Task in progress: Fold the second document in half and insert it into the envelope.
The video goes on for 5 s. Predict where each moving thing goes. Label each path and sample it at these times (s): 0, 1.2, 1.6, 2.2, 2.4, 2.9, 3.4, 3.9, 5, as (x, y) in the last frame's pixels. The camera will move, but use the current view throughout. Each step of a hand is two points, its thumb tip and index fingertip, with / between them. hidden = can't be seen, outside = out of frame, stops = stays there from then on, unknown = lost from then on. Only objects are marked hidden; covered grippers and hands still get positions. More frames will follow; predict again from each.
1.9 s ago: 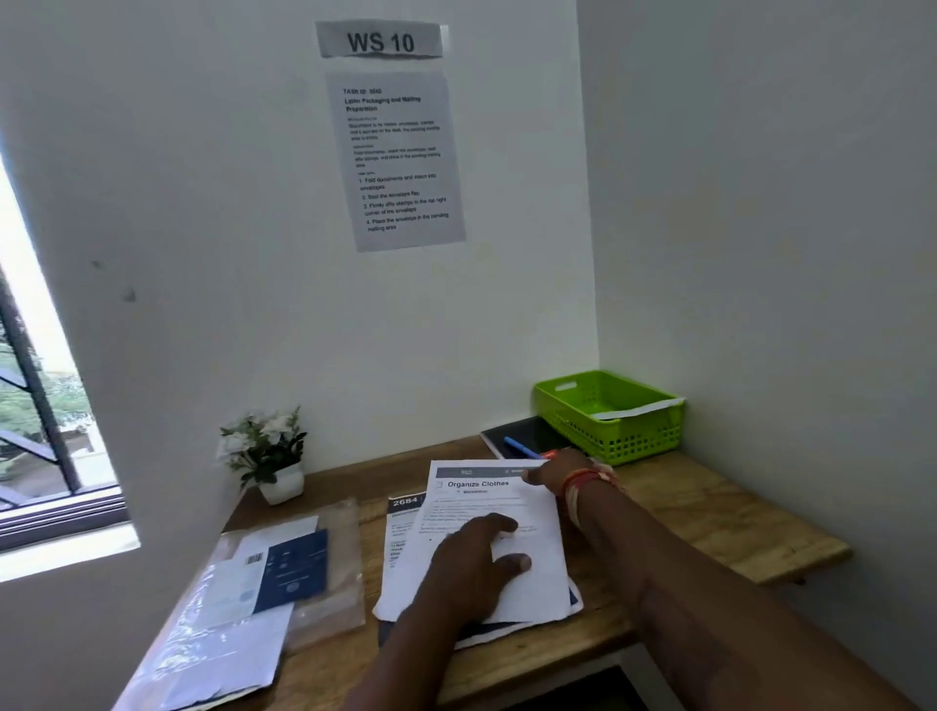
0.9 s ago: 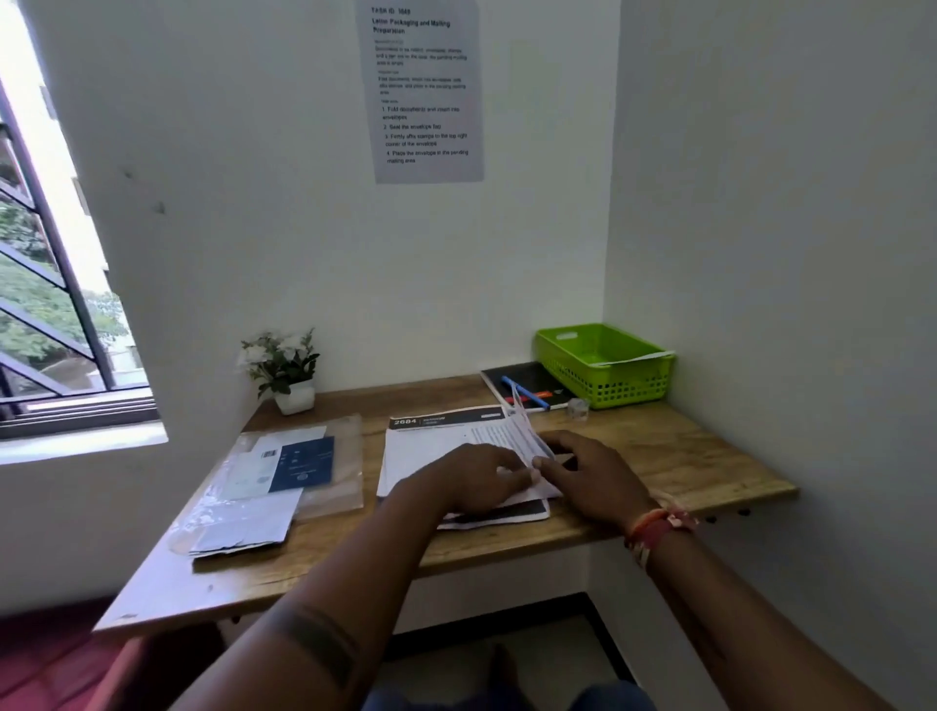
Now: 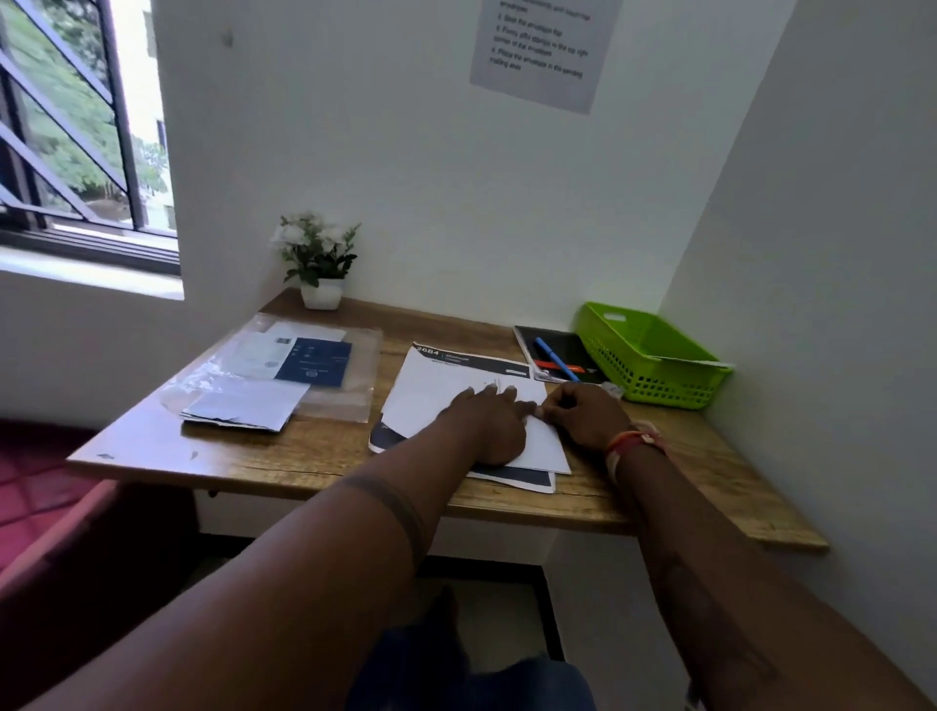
left hand: (519, 418)/(532, 395) (521, 419)/(531, 396) (521, 418)/(532, 396) (523, 417)/(535, 397) (529, 414)/(536, 396) (525, 414)/(527, 389) (522, 413)/(517, 385) (526, 369)/(508, 362) (484, 405)/(492, 386)
right hand: (536, 408)/(546, 414) (563, 458)/(562, 446) (555, 409)/(543, 399) (550, 382)/(552, 392) (545, 405)/(570, 410) (539, 406)/(567, 416) (534, 392)/(556, 396) (535, 362)/(522, 379) (495, 398)/(494, 403)

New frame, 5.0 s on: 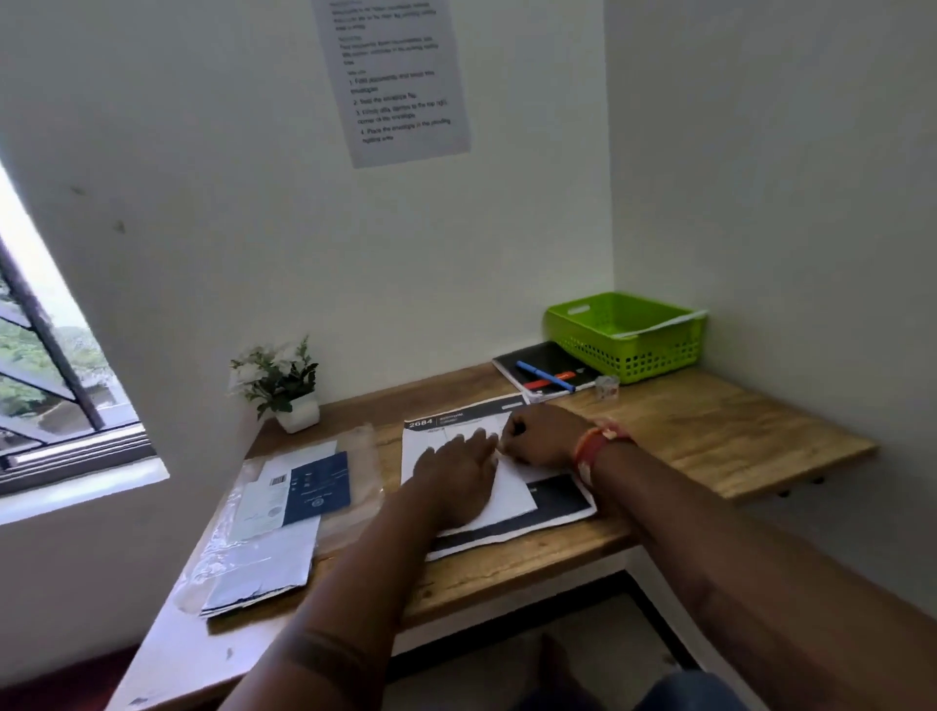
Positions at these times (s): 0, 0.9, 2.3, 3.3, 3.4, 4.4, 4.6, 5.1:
white printed sheet titled Organize Clothes: (468, 478) (465, 482) (474, 475) (470, 472) (473, 471) (457, 458) (455, 458) (442, 471)
left hand: (495, 457)/(495, 432) (490, 456)/(486, 428) (483, 456)/(479, 428) (470, 457)/(468, 435) (470, 457)/(468, 435) (466, 467)/(462, 450) (468, 467)/(462, 452) (414, 435)/(402, 406)
right hand: (502, 444)/(504, 449) (519, 487)/(531, 472) (474, 422)/(492, 418) (481, 401)/(483, 403) (479, 411)/(485, 402) (461, 432)/(461, 441) (461, 440)/(456, 438) (457, 466)/(458, 459)

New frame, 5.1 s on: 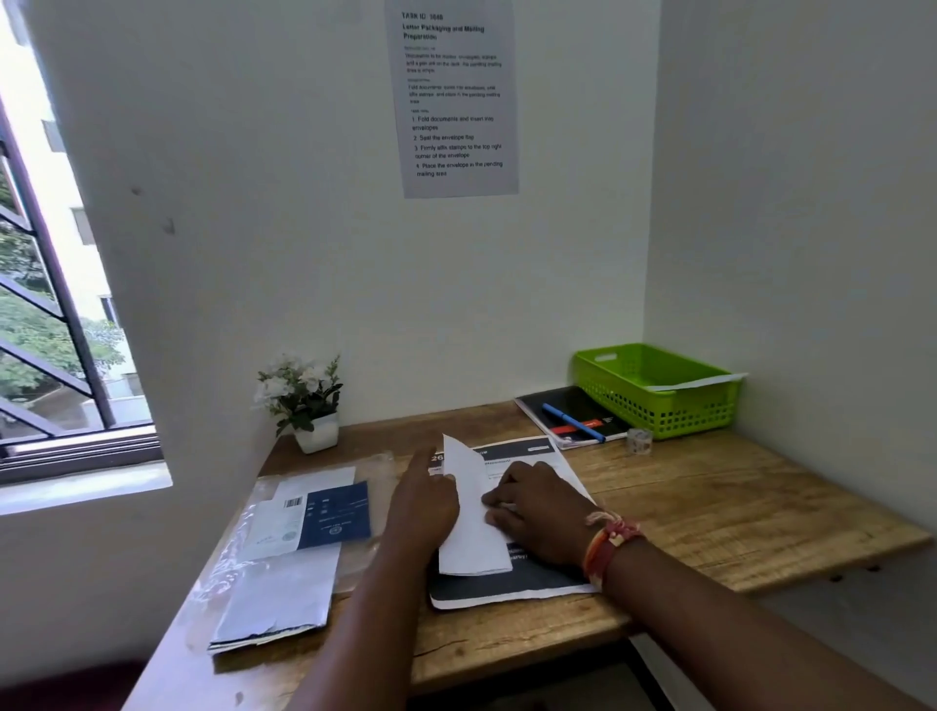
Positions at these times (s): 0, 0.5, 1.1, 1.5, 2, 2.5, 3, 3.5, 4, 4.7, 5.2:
white printed sheet titled Organize Clothes: (470, 513) (482, 518) (479, 516) (483, 516) (481, 519) (480, 522) (482, 519) (483, 526) (488, 528) (479, 516) (490, 521)
left hand: (445, 472)/(433, 440) (477, 505)/(477, 474) (477, 505)/(473, 470) (476, 509)/(472, 470) (476, 506)/(471, 471) (486, 510)/(471, 474) (472, 497)/(478, 487) (497, 524)/(485, 496) (496, 523)/(482, 498) (491, 517)/(480, 486) (489, 528)/(481, 487)
right hand: (489, 511)/(487, 502) (489, 487)/(482, 488) (480, 485)/(483, 463) (472, 466)/(489, 464) (482, 474)/(486, 470) (496, 517)/(491, 490) (490, 498)/(490, 490) (508, 552)/(503, 523) (507, 530)/(507, 529) (477, 475)/(485, 470) (512, 567)/(507, 509)

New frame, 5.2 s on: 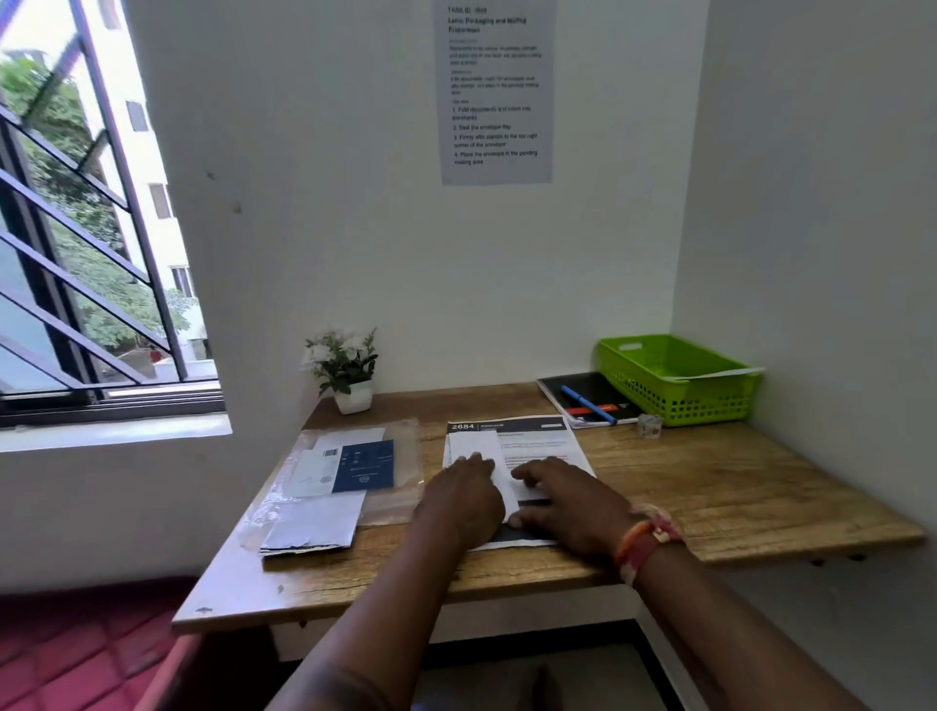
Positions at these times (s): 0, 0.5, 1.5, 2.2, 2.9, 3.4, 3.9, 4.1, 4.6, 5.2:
white printed sheet titled Organize Clothes: (485, 469) (470, 493) (470, 493) (470, 493) (470, 493) (470, 493) (485, 446) (484, 448) (518, 413) (537, 386)
white envelope with yellow lining: (318, 517) (318, 517) (297, 512) (254, 405) (293, 412) (378, 513) (389, 492) stops
left hand: (495, 487)/(491, 452) (425, 465)/(439, 449) (265, 517)/(247, 493) (259, 391)/(240, 353) (356, 333)/(343, 309) (486, 476)/(475, 448) (506, 480)/(492, 444) (506, 478)/(497, 440) (507, 474)/(500, 445) (506, 469)/(489, 440)
right hand: (509, 520)/(511, 472) (455, 474)/(447, 468) (300, 507)/(313, 500) (247, 330)/(205, 377) (395, 332)/(393, 340) (488, 452)/(479, 458) (485, 432)/(489, 416) (483, 436)/(483, 416) (547, 395)/(543, 393) (543, 397)/(530, 392)

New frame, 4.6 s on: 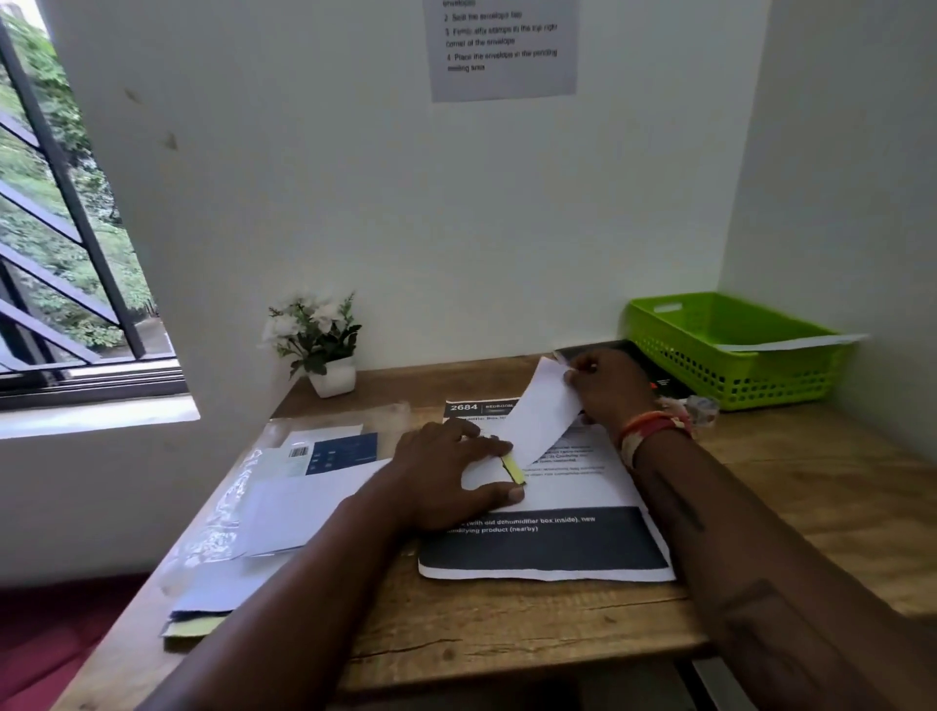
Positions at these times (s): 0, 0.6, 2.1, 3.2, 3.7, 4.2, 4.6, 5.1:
white printed sheet titled Organize Clothes: (536, 418) (571, 381) (560, 399) (555, 394) (533, 401) (485, 435) (501, 426) (512, 427)
left hand: (519, 484)/(509, 440) (518, 478)/(495, 434) (518, 476)/(490, 429) (516, 468)/(488, 427) (517, 466)/(489, 424) (518, 471)/(488, 417) stops
right hand: (569, 373)/(563, 371) (565, 377)/(547, 371) (565, 385)/(549, 395) (543, 396)/(556, 388) (513, 419)/(533, 406) (505, 425)/(498, 435) (532, 425)/(540, 406) (550, 405)/(552, 391)

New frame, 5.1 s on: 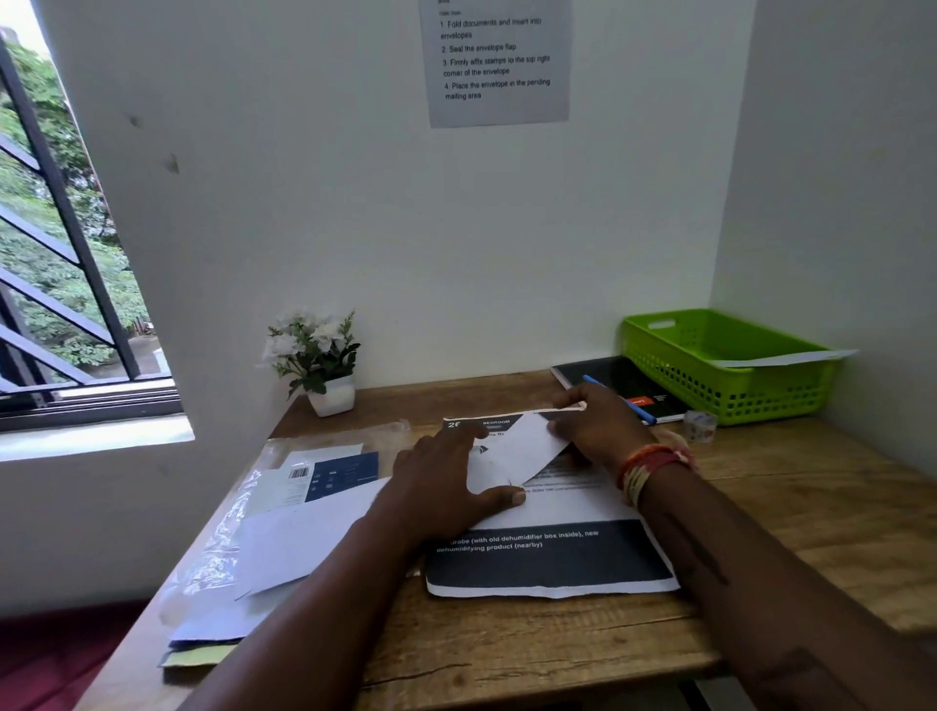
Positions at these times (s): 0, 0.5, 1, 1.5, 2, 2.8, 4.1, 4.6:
white printed sheet titled Organize Clothes: (524, 447) (501, 450) hidden hidden hidden hidden hidden hidden
left hand: (525, 491)/(488, 428) (531, 494)/(493, 426) (538, 496)/(505, 425) (540, 491)/(506, 426) (536, 495)/(500, 422) (487, 473)/(501, 435) (504, 461)/(493, 455) (497, 456)/(485, 454)
right hand: (552, 422)/(554, 408) (502, 451)/(502, 466) (492, 430)/(491, 442) (516, 425)/(516, 439) (502, 449)/(511, 425) (499, 449)/(501, 468) (520, 496)/(514, 492) (527, 472)/(503, 465)

